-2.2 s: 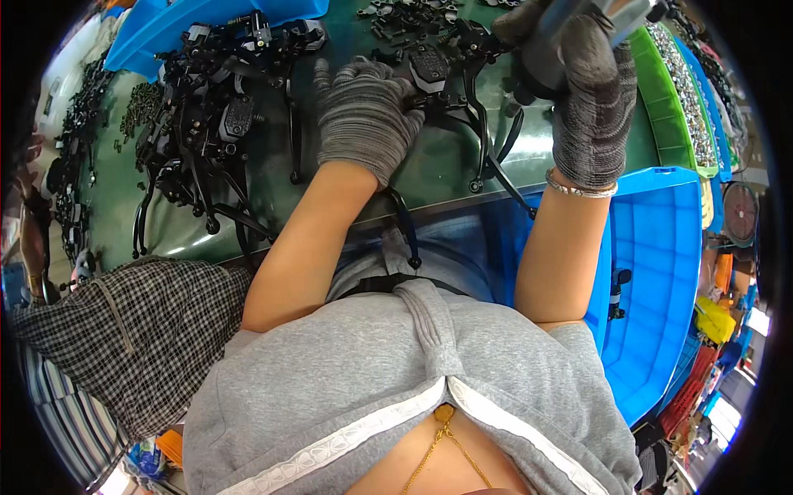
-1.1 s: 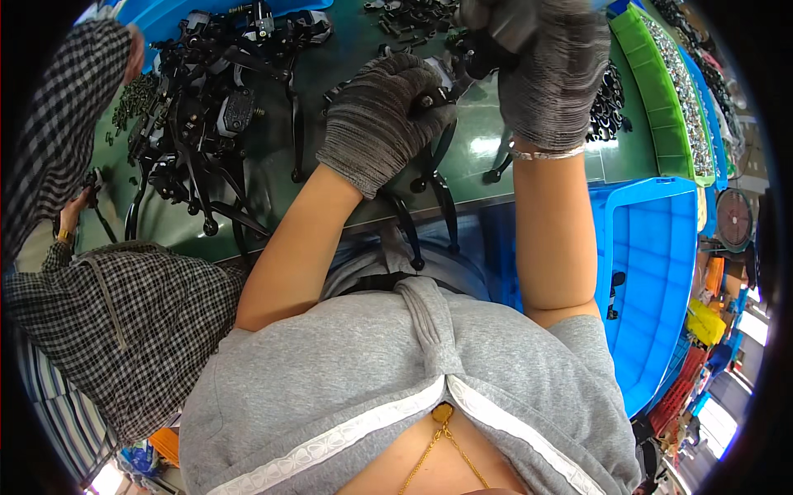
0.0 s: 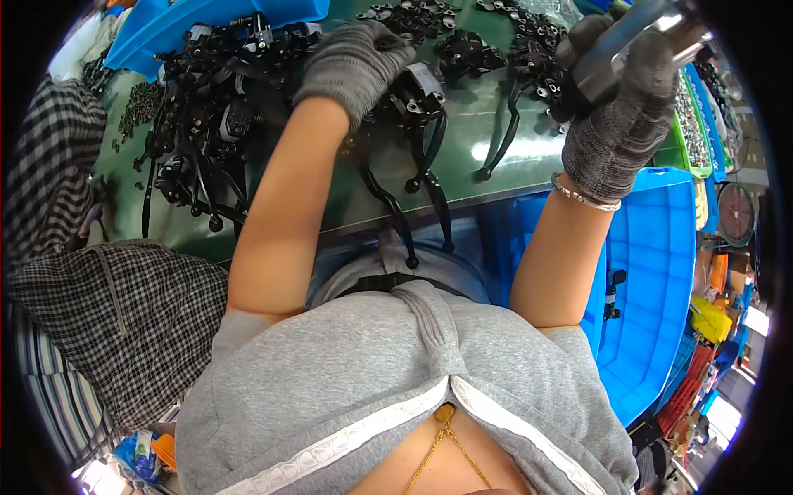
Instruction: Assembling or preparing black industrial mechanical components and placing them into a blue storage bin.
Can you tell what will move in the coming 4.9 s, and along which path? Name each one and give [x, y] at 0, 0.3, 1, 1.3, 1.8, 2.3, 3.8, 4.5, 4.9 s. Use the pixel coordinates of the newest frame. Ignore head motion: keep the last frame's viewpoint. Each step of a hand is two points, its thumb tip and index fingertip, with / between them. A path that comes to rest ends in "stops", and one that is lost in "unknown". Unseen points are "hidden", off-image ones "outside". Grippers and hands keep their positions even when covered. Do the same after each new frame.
electric screwdriver: [610, 59] [613, 79] [512, 30] [527, 38] [504, 31] [469, 21] [549, 27] [547, 34] [530, 27]
black brake lever assembly: [467, 57] [483, 60] [457, 84] [462, 90] [457, 88] [441, 79] [433, 162] stops
black brake lever assembly: [527, 64] [527, 64] [527, 64] [527, 64] [527, 64] [527, 64] [499, 70] stops
left hand: [414, 60]/[386, 40] [487, 62]/[465, 22] [465, 106]/[446, 74] [474, 113]/[455, 83] [464, 109]/[446, 82] [454, 98]/[434, 75] [509, 88]/[494, 59] [510, 94]/[496, 64] [509, 92]/[492, 70]
right hand: [658, 45]/[617, 12] [655, 74]/[629, 43] outside outside outside outside outside outside outside

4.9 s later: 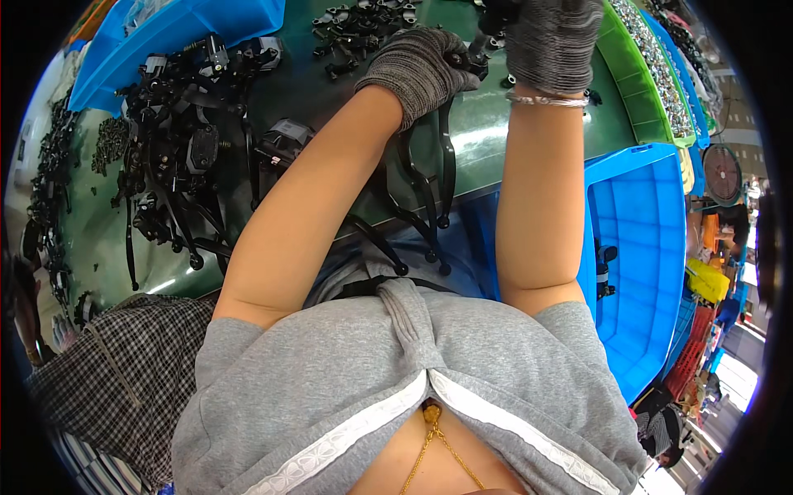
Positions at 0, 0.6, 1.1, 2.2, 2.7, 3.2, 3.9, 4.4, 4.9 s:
electric screwdriver: [498, 15] [501, 12] [601, 37] hidden [561, 6] stops
black brake lever assembly: [285, 146] [285, 146] [285, 146] [285, 146] [288, 188] [166, 116] [121, 121] hidden hidden
black brake lever assembly: [382, 181] [382, 181] [382, 181] [382, 181] [351, 150] [228, 62] [156, 71] hidden hidden
black brake lever assembly: [404, 146] [404, 146] [404, 146] [404, 146] [406, 87] outside [182, 66] hidden hidden
black brake lever assembly: [465, 62] [469, 63] [467, 77] [467, 77] [462, 68] outside [218, 67] hidden hidden
left hand: [474, 86]/[454, 62] [481, 88]/[460, 60] [450, 38]/[418, 23] [405, 277]/[418, 242] [417, 231]/[434, 234] [294, 245]/[299, 232] [134, 156]/[126, 172] [190, 164]/[167, 153] [382, 166]/[382, 144]

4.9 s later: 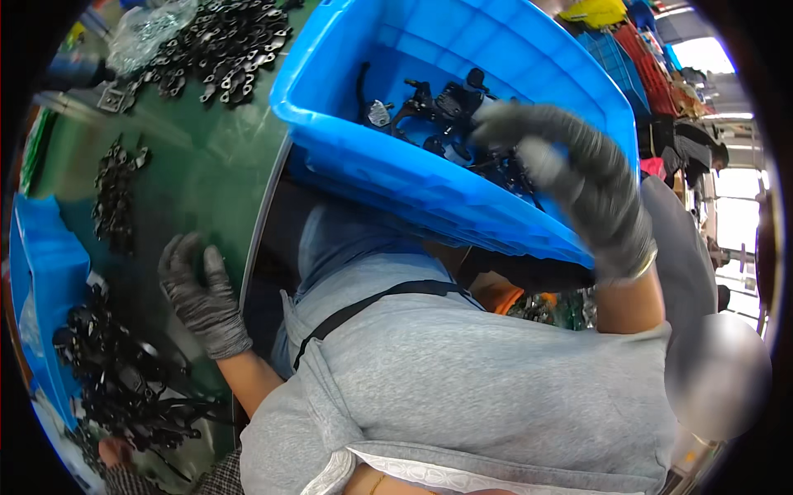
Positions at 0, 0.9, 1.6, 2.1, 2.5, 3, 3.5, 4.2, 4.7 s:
electric screwdriver: [68, 71] [68, 71] [68, 71] [68, 71] [68, 71] hidden hidden [88, 231] [92, 237]
black brake lever assembly: hidden [534, 178] [539, 175] [622, 148] [417, 181] [133, 292] [133, 299] [132, 312] [137, 313]
black brake lever assembly: hidden hidden hidden [625, 131] [388, 153] [122, 263] [121, 280] stops
black brake lever assembly: hidden hidden hidden [621, 119] [290, 113] [142, 211] [130, 187] stops
left hand: [206, 250]/[192, 238] [198, 266]/[189, 257] [203, 264]/[196, 254] [202, 258]/[191, 247] [179, 265]/[172, 250] [165, 279]/[136, 283] [166, 277]/[148, 283] [169, 270]/[150, 276] [176, 268]/[156, 276]
right hand: [521, 166]/[489, 122] [542, 187]/[552, 190] [536, 193]/[542, 197] [624, 186]/[611, 154] [457, 224]/[421, 196] [204, 267]/[181, 220] [182, 159]/[183, 104] [38, 288]/[31, 256] [32, 299]/[23, 268]

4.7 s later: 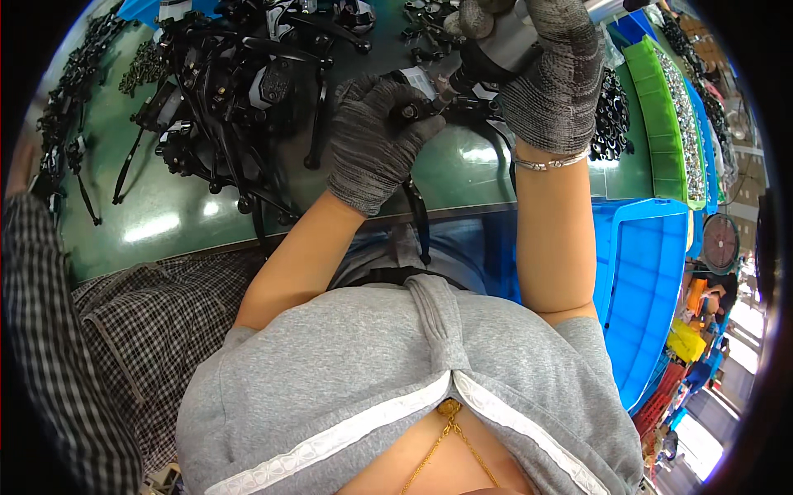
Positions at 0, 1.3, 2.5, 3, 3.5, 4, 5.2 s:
electric screwdriver: [504, 46] [633, 75] [587, 69] [570, 66] [589, 68] [613, 66] [695, 101]
black brake lever assembly: [411, 101] [436, 103] [397, 96] stops
black brake lever assembly: [468, 108] [468, 108] [516, 107] [521, 107] [512, 107] [498, 107] [494, 208]
left hand: [433, 125]/[419, 103] [453, 113]/[438, 89] [502, 121]/[484, 99] [507, 127]/[496, 96] [500, 126]/[488, 101] [492, 124]/[482, 101] [481, 48]/[449, 21]

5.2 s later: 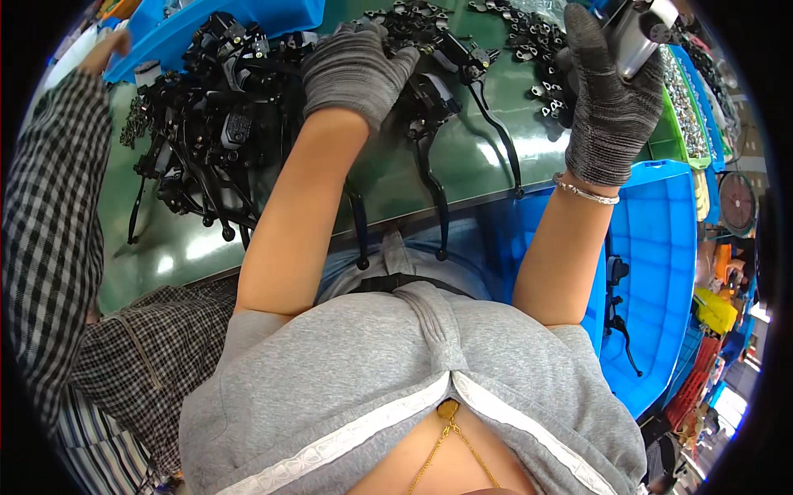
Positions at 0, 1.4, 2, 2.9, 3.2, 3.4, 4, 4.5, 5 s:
electric screwdriver: [638, 37] [606, 54] [528, 29] [518, 48] [614, 64] [666, 71] hidden hidden [610, 38]
black brake lever assembly: [354, 192] [354, 192] [354, 192] [354, 192] [354, 192] [354, 192] [354, 192] [336, 114] [143, 77]
black brake lever assembly: [428, 105] [428, 105] [428, 105] [428, 105] [428, 105] [428, 105] [428, 105] [412, 111] [197, 63]
black brake lever assembly: [462, 62] [507, 92] [465, 81] [474, 86] [479, 87] [466, 104] [466, 104] [465, 105] [212, 72]
left hand: [416, 53]/[385, 35] [498, 109]/[487, 88] [471, 105]/[458, 86] [479, 110]/[468, 89] [492, 104]/[471, 75] [483, 66]/[460, 49] [357, 242]/[341, 233] [379, 215]/[385, 252] [231, 209]/[218, 193]

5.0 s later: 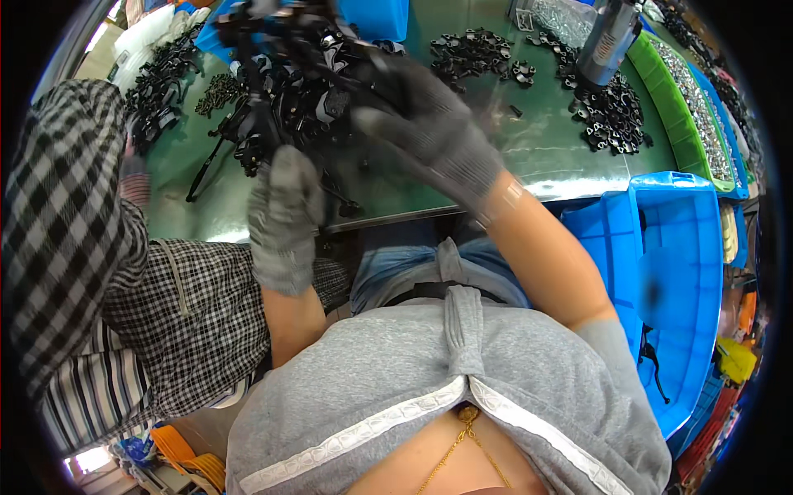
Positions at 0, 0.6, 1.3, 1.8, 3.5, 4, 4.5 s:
bunch of black brake lever assemblies: hidden [651, 284] [626, 312] [625, 298] [743, 305] [580, 91] [510, 93]
left hand: [304, 174]/[292, 161] [252, 110]/[249, 114] [315, 47]/[305, 41] [452, 141]/[452, 131] [466, 154]/[469, 145] [539, 137]/[558, 150] [534, 272]/[553, 256]
right hand: [355, 120]/[366, 72] [372, 145]/[371, 100] [620, 344]/[637, 331] [625, 330]/[654, 315] unknown

